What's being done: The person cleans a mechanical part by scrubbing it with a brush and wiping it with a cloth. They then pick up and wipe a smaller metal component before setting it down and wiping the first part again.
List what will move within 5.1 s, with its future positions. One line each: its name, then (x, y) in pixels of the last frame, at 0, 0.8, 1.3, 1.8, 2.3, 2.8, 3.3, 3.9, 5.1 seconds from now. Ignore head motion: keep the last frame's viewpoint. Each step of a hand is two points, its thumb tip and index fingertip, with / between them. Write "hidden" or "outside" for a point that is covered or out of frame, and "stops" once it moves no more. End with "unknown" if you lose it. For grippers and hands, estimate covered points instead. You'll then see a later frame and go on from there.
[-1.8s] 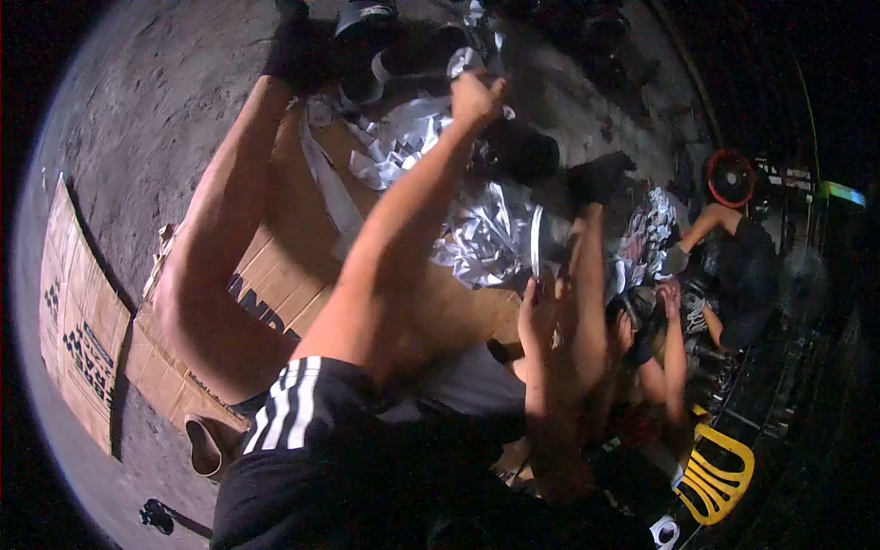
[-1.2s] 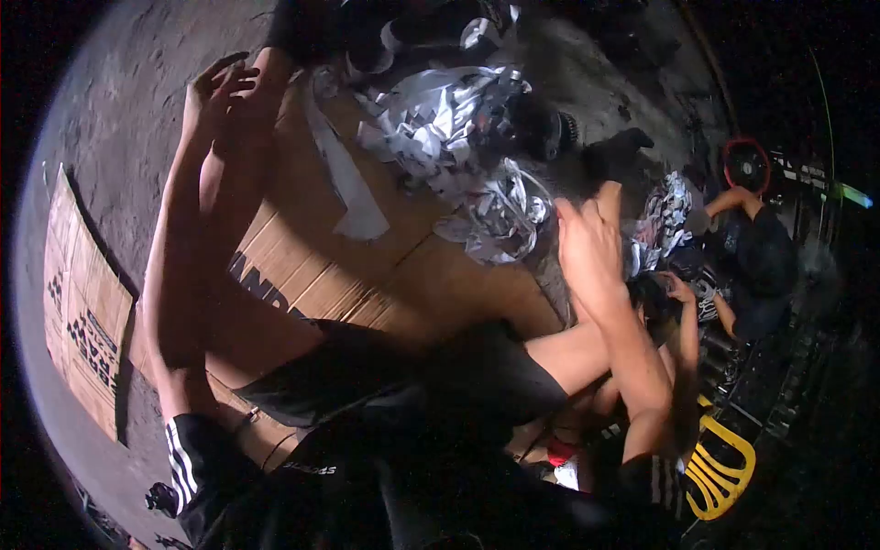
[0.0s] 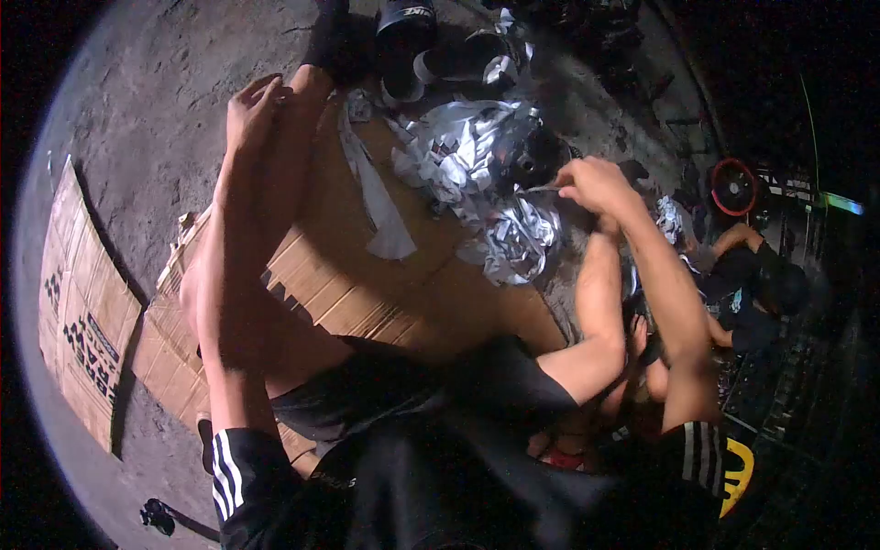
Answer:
wire brush with red handle: (545, 188) (616, 202) (565, 146) (549, 185) (527, 163) (515, 161) (550, 199) (546, 189) (579, 119)
left hand: (279, 78)/(282, 75) (288, 80)/(285, 76) (293, 72)/(289, 71) (294, 80)/(292, 77) (299, 86)/(296, 81) (288, 87)/(288, 82) (291, 87)/(288, 82) (307, 66)/(307, 64) (525, 100)/(521, 92)
right hand: (567, 194)/(565, 182) (611, 246)/(612, 232) (553, 182)/(560, 161) (519, 211)/(543, 196) (513, 211)/(527, 185) (520, 204)/(521, 173) (600, 231)/(572, 212) (592, 221)/(565, 201) (576, 146)/(571, 135)

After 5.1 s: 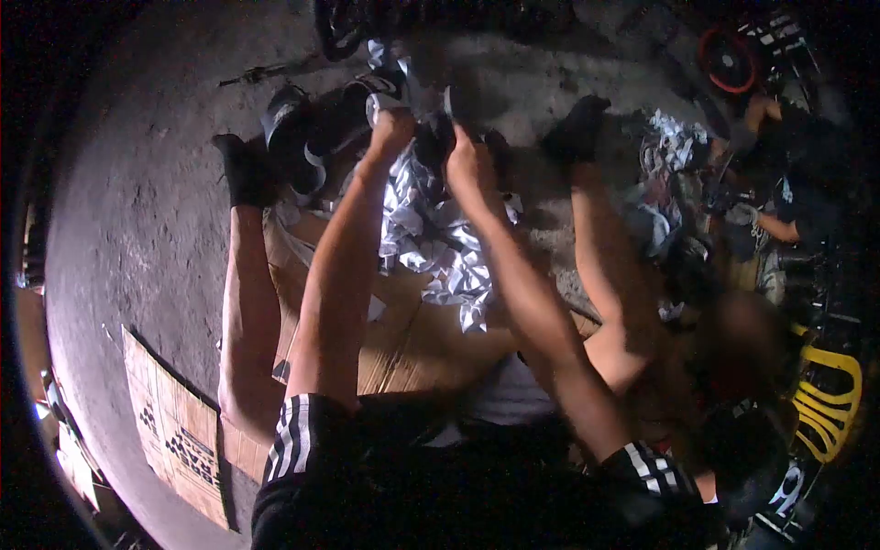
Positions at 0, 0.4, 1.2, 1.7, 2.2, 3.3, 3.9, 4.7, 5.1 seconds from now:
wire brush with red handle: (450, 110) (481, 177) (444, 163) (461, 185) (488, 194) (443, 199) (406, 216) (424, 196) (437, 212)
black mechanical part: (443, 142) (470, 206) (459, 208) (445, 207) (460, 216) (433, 231) (434, 244) (440, 233) (448, 231)
left hand: (414, 119)/(410, 113) (453, 196)/(445, 188) (445, 190)/(439, 187) (473, 273)/(472, 260) (453, 220)/(449, 206) (451, 284)/(449, 267) (453, 288)/(447, 274) (446, 290)/(448, 273) (450, 275)/(449, 263)
right hand: (460, 140)/(458, 129) (505, 218)/(501, 196) (469, 178)/(460, 165) (485, 207)/(477, 187) (522, 207)/(515, 189) (465, 220)/(467, 213) (431, 230)/(432, 217) (447, 207)/(445, 196) (468, 233)/(467, 218)

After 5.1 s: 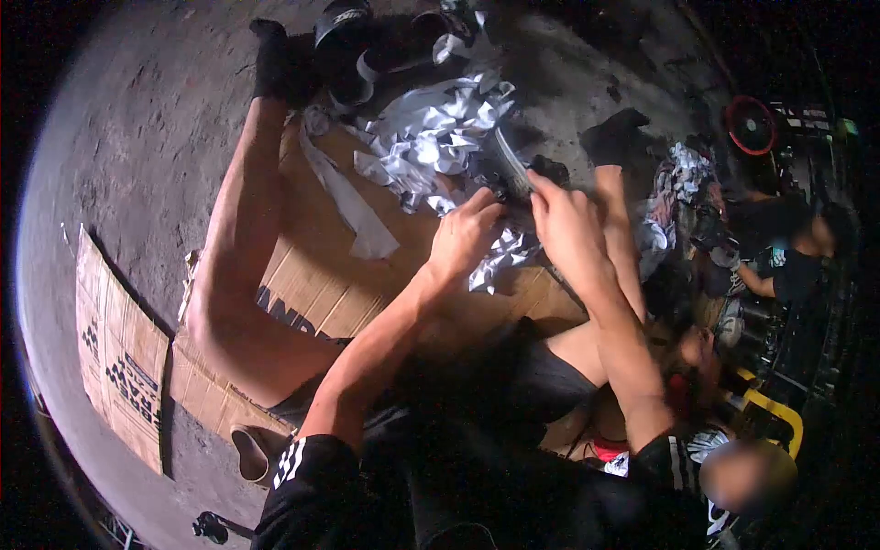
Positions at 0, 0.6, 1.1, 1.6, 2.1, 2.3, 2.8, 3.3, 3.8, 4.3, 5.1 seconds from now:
wire brush with red handle: (512, 161) (520, 133) (548, 180) (543, 101) (515, 124) (510, 114) (528, 111) (547, 130) (563, 160) (577, 129) (579, 122)
black mechanical part: (506, 183) (515, 168) (523, 156) (530, 158) (523, 162) (522, 161) (523, 159) (520, 137) (526, 136) (530, 146) (525, 126)
left hand: (499, 226)/(502, 214) (507, 165)/(507, 152) (509, 159)/(506, 145) (506, 163)/(507, 146) (508, 159)/(503, 143) (509, 158)/(502, 146) (508, 157)/(501, 144) (514, 102)/(502, 91) (515, 96)/(502, 88) (517, 121)/(508, 109) (509, 89)/(493, 80)
right hand: (539, 190)/(537, 176) (546, 151)/(539, 142) (576, 189)/(571, 175) (569, 124)/(567, 107) (546, 146)/(539, 130) (541, 139)/(535, 125) (561, 155)/(555, 135) (574, 177)/(575, 158) (571, 209)/(577, 191) (574, 164)/(579, 155) (563, 169)/(570, 159)

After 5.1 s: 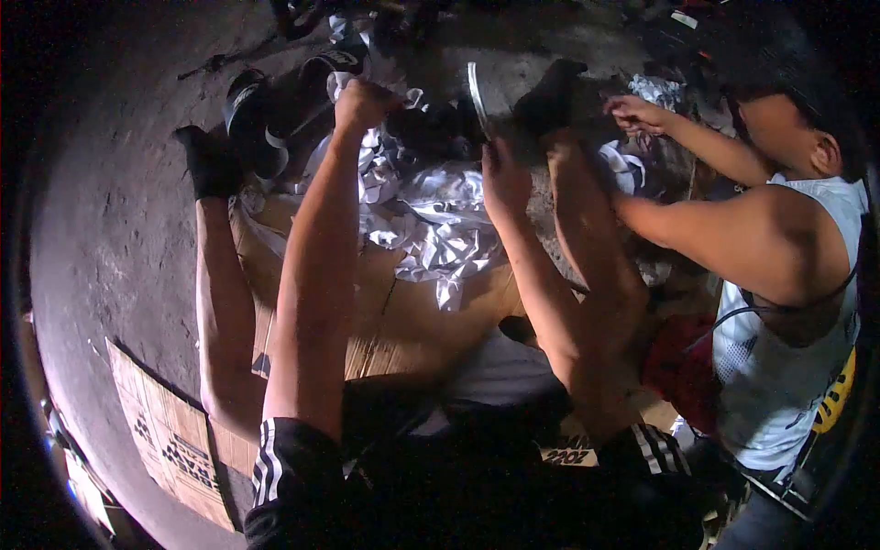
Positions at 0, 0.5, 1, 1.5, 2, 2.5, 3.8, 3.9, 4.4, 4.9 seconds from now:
wire brush with red handle: (478, 104) (539, 153) (517, 161) (528, 173) (519, 234) (515, 195) (495, 75) (530, 64) stops
black mechanical part: (437, 128) (448, 173) (447, 218) (458, 235) (458, 239) (470, 238) (440, 136) stops
left hand: (402, 101)/(386, 97) (422, 186)/(412, 174) (438, 283)/(431, 277) (438, 311)/(432, 303) (437, 309)/(432, 296) (444, 310)/(439, 293) (381, 204)/(364, 179) (328, 236)/(322, 222) (359, 118)/(360, 106) (402, 93)/(419, 78)
right hand: (482, 160)/(489, 146) (538, 206)/(547, 184) (521, 201)/(520, 180) (516, 191)/(511, 180) (501, 278)/(504, 264) (495, 215)/(498, 209) (515, 96)/(536, 83) (503, 144)/(518, 124) (456, 232)/(460, 214) (455, 283)/(460, 270)

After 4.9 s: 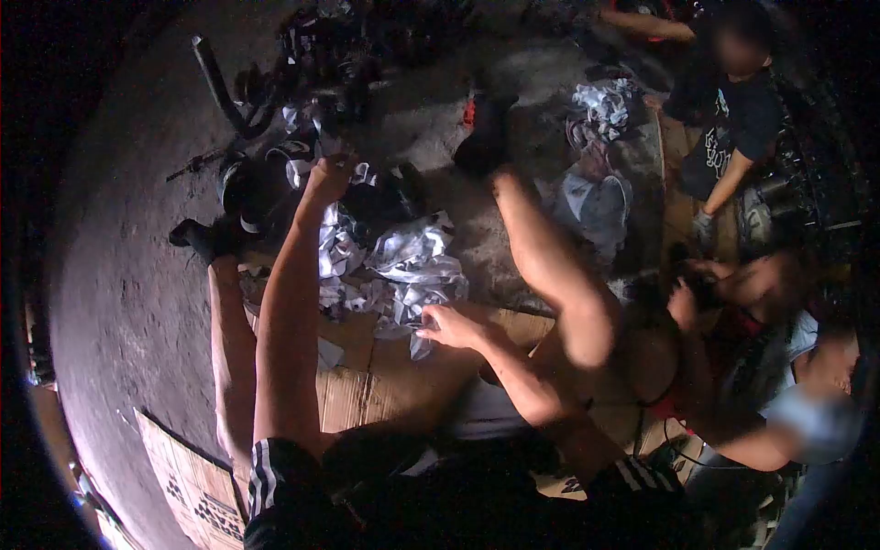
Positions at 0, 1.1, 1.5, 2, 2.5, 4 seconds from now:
white wiping cloth: hidden hidden (313, 253) (288, 298) (406, 352) (416, 293)
left hand: (346, 171)/(358, 154) (275, 307)/(275, 296) (312, 257)/(302, 240) (246, 306)/(258, 300) (385, 346)/(362, 304) (393, 344)/(352, 287)
right hand: (419, 335)/(425, 322) (414, 331)/(426, 320) (410, 325)/(423, 322) (413, 317)/(421, 302) (421, 325)/(417, 322) (441, 288)/(441, 262)

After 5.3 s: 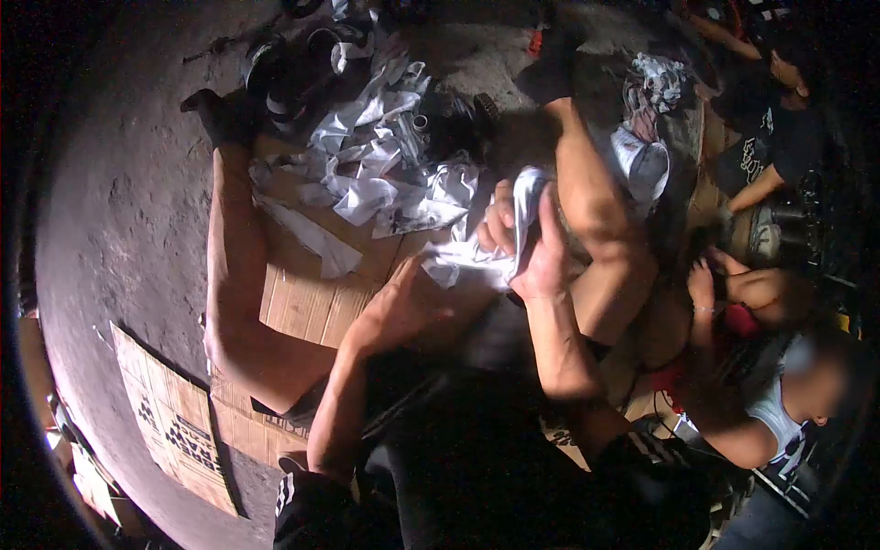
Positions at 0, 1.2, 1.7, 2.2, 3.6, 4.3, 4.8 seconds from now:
black mechanical part: (451, 126) (432, 126) (440, 133) (446, 133) (446, 135) (451, 138) (445, 127)
white wiping cloth: (503, 241) (443, 93) (456, 97) (460, 113) (446, 109) (453, 118) (453, 108)
left hand: (441, 295)/(428, 249) (415, 129)/(416, 117) (408, 131)/(410, 125) stops
right hand: (554, 193)/(509, 205) (444, 92)/(452, 77) (463, 103)/(473, 104) (474, 132)/(477, 144) (455, 107)/(458, 105) (461, 109)/(461, 108) (440, 88)/(444, 88)

